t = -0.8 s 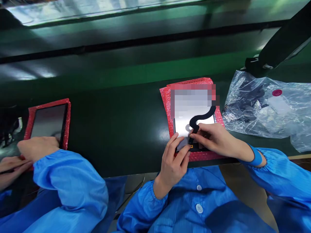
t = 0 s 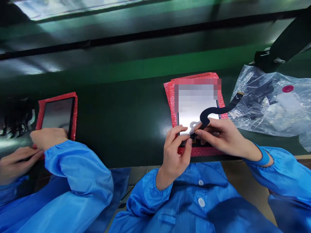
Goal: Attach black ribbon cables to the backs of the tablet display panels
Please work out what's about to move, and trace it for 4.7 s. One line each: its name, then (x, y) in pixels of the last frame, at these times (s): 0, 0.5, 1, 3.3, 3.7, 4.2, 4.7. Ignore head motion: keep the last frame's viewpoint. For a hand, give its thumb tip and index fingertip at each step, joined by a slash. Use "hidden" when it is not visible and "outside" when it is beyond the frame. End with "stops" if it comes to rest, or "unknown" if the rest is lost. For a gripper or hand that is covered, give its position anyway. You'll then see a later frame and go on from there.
black ribbon cable: (212, 111) (212, 110) (202, 110) (175, 111) (187, 114) (188, 117) (186, 111)
left hand: (189, 141)/(192, 140) (189, 142)/(193, 142) (191, 144)/(193, 141) (181, 142)/(184, 137) (185, 147)/(190, 144) (180, 149)/(192, 143) (185, 152)/(192, 143)
right hand: (196, 133)/(201, 137) (192, 141)/(192, 140) (196, 140)/(204, 142) (181, 140)/(187, 140) (192, 138)/(204, 141) (191, 139)/(200, 143) (189, 132)/(196, 135)

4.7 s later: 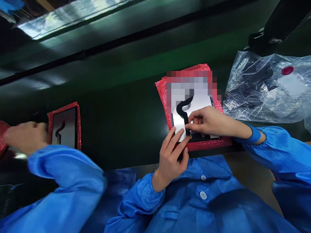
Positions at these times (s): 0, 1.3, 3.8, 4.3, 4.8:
tablet display panel: (193, 111) (193, 117) (124, 118) stops
black ribbon cable: (180, 108) (118, 118) stops
red bubble wrap sleeve: (194, 113) (197, 118) (129, 119) stops
left hand: (185, 149)/(190, 139) (175, 115)/(170, 120) (172, 116)/(171, 105) (176, 117)/(174, 105) (185, 114)/(187, 105)
right hand: (186, 129)/(193, 131) (205, 89)/(205, 88) unknown

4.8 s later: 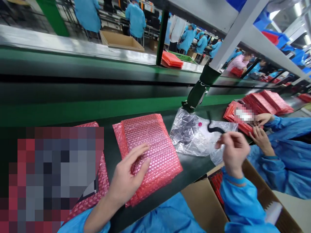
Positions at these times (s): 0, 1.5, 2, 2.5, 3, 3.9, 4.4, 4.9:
tablet display panel: hidden hidden hidden hidden hidden (242, 201) (210, 141) (156, 143)
black ribbon cable: hidden (130, 138) (136, 137) (140, 130) (148, 123) (148, 121) (133, 113) (129, 118)
red bubble wrap sleeve: (150, 154) (157, 150) (159, 150) (160, 147) (157, 151) (159, 148) (155, 152) (155, 152)
left hand: (148, 158)/(150, 148) (138, 140)/(139, 143) (142, 143)/(141, 139) (140, 140)/(140, 136) (146, 128)/(147, 125) (146, 127)/(148, 120) (143, 114)/(139, 123) unknown

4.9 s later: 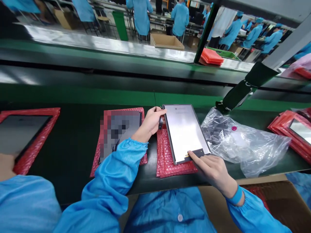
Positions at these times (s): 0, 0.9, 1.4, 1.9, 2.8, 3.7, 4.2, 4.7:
black ribbon cable: (165, 107) (157, 112) (153, 123) (161, 130) (176, 138) (170, 141) stops

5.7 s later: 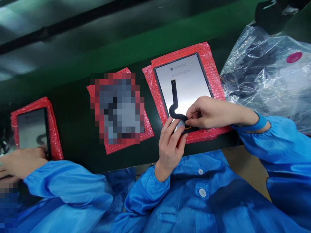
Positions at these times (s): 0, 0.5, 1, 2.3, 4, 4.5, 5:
tablet display panel: (185, 93) (185, 93) (185, 93) (186, 98) (116, 113) (114, 113) (110, 112)
black ribbon cable: (173, 108) (172, 108) (93, 123) stops
red bubble wrap sleeve: (188, 94) (188, 94) (188, 94) (190, 102) (117, 116) (113, 115) (102, 112)
left hand: (184, 135)/(185, 127) (179, 138)/(188, 128) (178, 134)/(175, 122) (163, 99)/(162, 97) (90, 111)/(91, 114) unknown
right hand: (188, 123)/(201, 125) (187, 123)/(199, 125) (186, 105)/(193, 107) (200, 77)/(203, 83) (200, 80)/(199, 81) (279, 80)/(261, 84) (280, 87)/(275, 91)

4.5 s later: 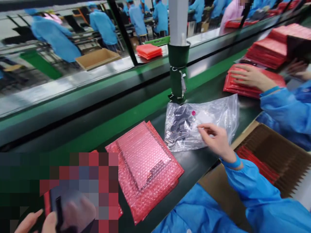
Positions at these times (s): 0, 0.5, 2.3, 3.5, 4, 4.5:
tablet display panel: (83, 206) (75, 210) stops
black ribbon cable: hidden hidden (179, 147) (157, 155) (161, 161) (163, 184)
right hand: (195, 128)/(193, 130) (211, 122)/(213, 124) (189, 144)/(195, 145) (156, 165)/(164, 161) (178, 170)/(181, 165) (168, 164)/(170, 163)

